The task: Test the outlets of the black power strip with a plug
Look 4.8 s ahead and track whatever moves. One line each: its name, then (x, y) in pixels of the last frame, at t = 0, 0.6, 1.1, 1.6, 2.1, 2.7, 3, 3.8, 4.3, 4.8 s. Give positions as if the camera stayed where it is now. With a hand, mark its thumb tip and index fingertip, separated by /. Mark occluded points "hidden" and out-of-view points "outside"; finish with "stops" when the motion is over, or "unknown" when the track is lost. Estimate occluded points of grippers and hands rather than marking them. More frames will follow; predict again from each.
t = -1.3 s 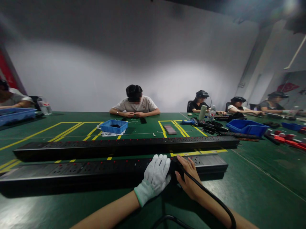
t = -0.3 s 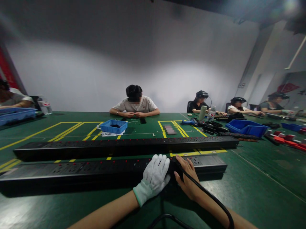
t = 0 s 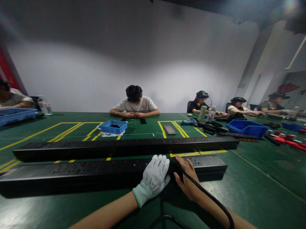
right hand: (177, 171)/(175, 157) (178, 171)/(176, 157) (178, 171)/(175, 157) (178, 171)/(175, 157) (178, 171)/(175, 158) (179, 171)/(175, 157) (178, 171)/(175, 158) (179, 160)/(176, 157) stops

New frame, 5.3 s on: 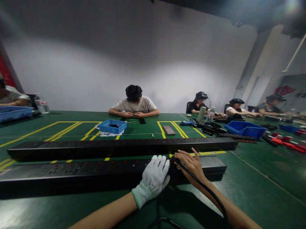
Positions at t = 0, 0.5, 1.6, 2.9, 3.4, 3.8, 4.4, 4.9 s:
black plug with cord: (174, 162) (196, 141) (165, 154) (159, 162) stops
long black power strip: (124, 173) (123, 173) (121, 173) (119, 172) stops
left hand: (168, 175)/(170, 161) (169, 175)/(171, 161) (150, 174)/(154, 161) stops
right hand: (179, 160)/(174, 158) (199, 144)/(199, 139) (164, 156)/(164, 153) (167, 160)/(162, 156) stops

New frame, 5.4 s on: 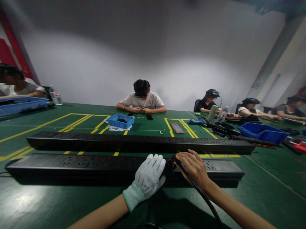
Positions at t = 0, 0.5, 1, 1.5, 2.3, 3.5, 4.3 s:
black plug with cord: (171, 162) (172, 162) (172, 165) (174, 167) stops
long black power strip: (129, 169) (129, 169) (129, 169) (128, 171) (134, 170) (136, 173) (137, 170)
left hand: (163, 175)/(166, 161) (163, 174)/(166, 160) (163, 174)/(166, 160) (167, 177)/(170, 163) (167, 178)/(171, 162) outside (167, 178)/(170, 163)
right hand: (179, 161)/(176, 159) (182, 163)/(177, 161) (183, 170)/(175, 160) (183, 178)/(177, 162) (184, 179)/(177, 164) (183, 181)/(177, 166) (183, 181)/(177, 167)

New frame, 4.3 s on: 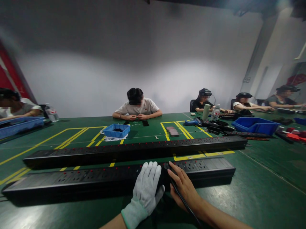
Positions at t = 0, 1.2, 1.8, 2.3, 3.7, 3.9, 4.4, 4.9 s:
long black power strip: (129, 178) (128, 179) (125, 181) (124, 181) (125, 182) (125, 181) (123, 181) (122, 181)
right hand: (175, 184)/(167, 170) (175, 183)/(167, 170) (173, 183)/(166, 170) (174, 183)/(167, 170) (174, 183)/(167, 170) (174, 183)/(167, 170) (170, 169)/(167, 167) (170, 166)/(164, 166)

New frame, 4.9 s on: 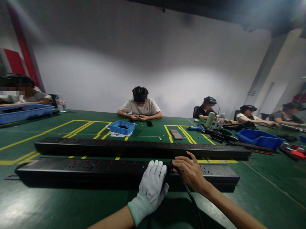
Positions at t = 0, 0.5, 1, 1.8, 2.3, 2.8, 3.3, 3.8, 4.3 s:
black plug with cord: (170, 168) (171, 169) (184, 145) (157, 160) (162, 162) (160, 164) (159, 166) (160, 171) (163, 168)
left hand: (166, 181)/(166, 166) (167, 181)/(166, 165) (162, 178)/(161, 162) (160, 177)/(156, 161) (160, 177)/(156, 161) (160, 177)/(157, 161) (160, 178)/(157, 161) (158, 177)/(158, 162) (153, 177)/(152, 162)
right hand: (178, 166)/(172, 165) (179, 172)/(172, 170) (190, 152)/(187, 148) (159, 160)/(156, 157) (164, 158)/(162, 155) (164, 164)/(162, 160) (169, 172)/(159, 168) (169, 183)/(160, 167) (167, 179)/(163, 157)

